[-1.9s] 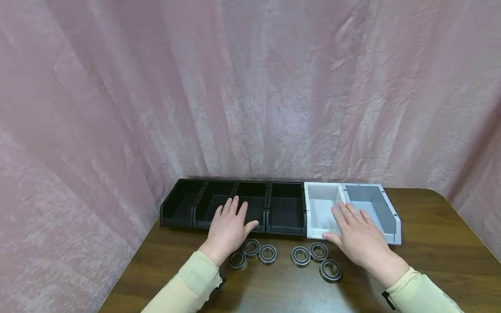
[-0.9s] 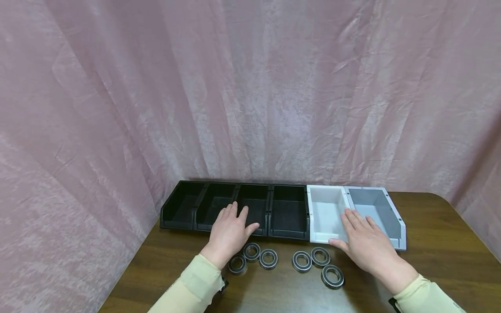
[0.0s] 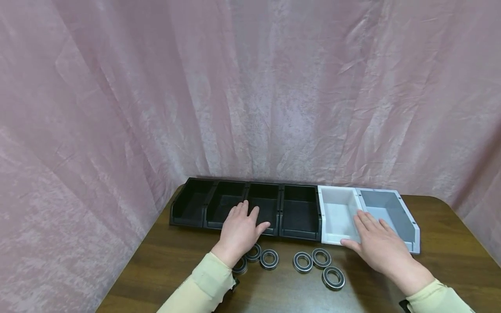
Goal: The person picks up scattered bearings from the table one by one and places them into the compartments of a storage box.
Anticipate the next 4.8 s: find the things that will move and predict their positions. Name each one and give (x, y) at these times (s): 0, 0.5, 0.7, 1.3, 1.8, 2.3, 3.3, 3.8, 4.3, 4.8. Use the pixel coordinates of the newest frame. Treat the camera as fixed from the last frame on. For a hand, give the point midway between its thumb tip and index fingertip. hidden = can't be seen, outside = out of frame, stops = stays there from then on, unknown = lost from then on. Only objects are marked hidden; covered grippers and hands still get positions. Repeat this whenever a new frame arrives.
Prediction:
left hand: (261, 216) (261, 215) (260, 215) (255, 213) (250, 213) (247, 216) stops
right hand: (345, 228) (347, 228) (346, 228) (345, 231) (339, 241) (330, 259) (326, 273) (328, 276) stops

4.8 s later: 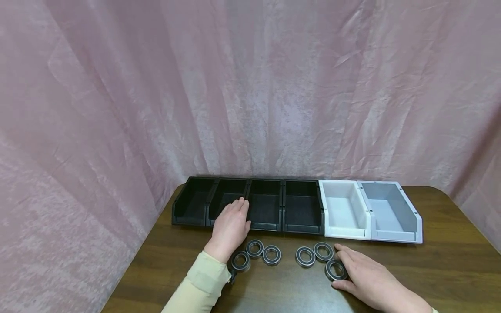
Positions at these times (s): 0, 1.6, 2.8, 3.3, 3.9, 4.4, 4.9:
steel ball bearing with black seal: (337, 270) (345, 263) (368, 237) (380, 226) (386, 220) (390, 213) (389, 210)
right hand: (328, 271) (337, 265) (363, 236) (376, 228) (383, 221) (387, 214) (387, 210)

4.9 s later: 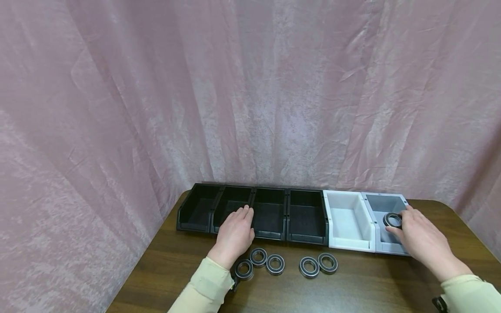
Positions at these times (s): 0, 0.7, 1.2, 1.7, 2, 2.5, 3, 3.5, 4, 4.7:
steel ball bearing with black seal: (394, 221) (391, 219) (389, 219) (389, 220) (390, 221) (388, 224) (387, 226) stops
right hand: (392, 221) (390, 218) (388, 219) (387, 222) (388, 222) (386, 224) (384, 225) (384, 226) (384, 226) (385, 209)

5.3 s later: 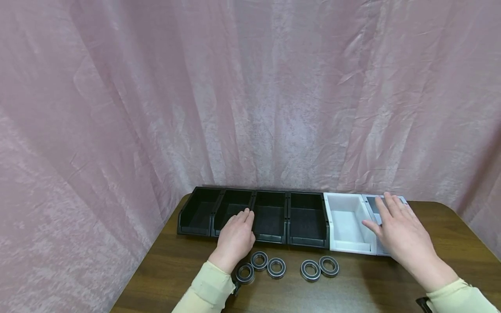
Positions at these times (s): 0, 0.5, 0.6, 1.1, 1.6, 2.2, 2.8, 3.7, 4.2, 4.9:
right hand: (367, 210) (355, 221) (353, 223) (340, 235) (335, 244) (333, 250) (335, 252) (331, 269) (329, 273) (325, 270)

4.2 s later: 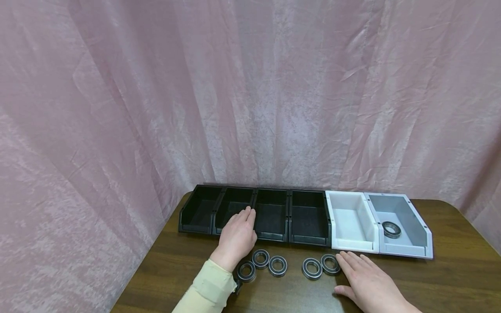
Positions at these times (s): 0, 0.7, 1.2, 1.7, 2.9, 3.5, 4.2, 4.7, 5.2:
steel ball bearing with black seal: (331, 264) (331, 264) (331, 264) (331, 265) (333, 269) (334, 272) (335, 274) (339, 273) (339, 271)

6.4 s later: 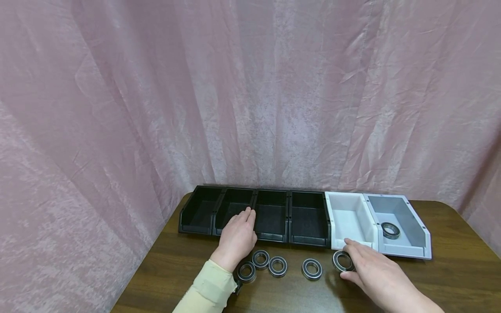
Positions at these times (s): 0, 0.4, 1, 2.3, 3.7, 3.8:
steel ball bearing with black seal: (343, 261) (345, 257) (348, 251) (354, 240) (356, 228) (355, 227)
right hand: (337, 262) (339, 258) (342, 252) (350, 241) (353, 228) (353, 227)

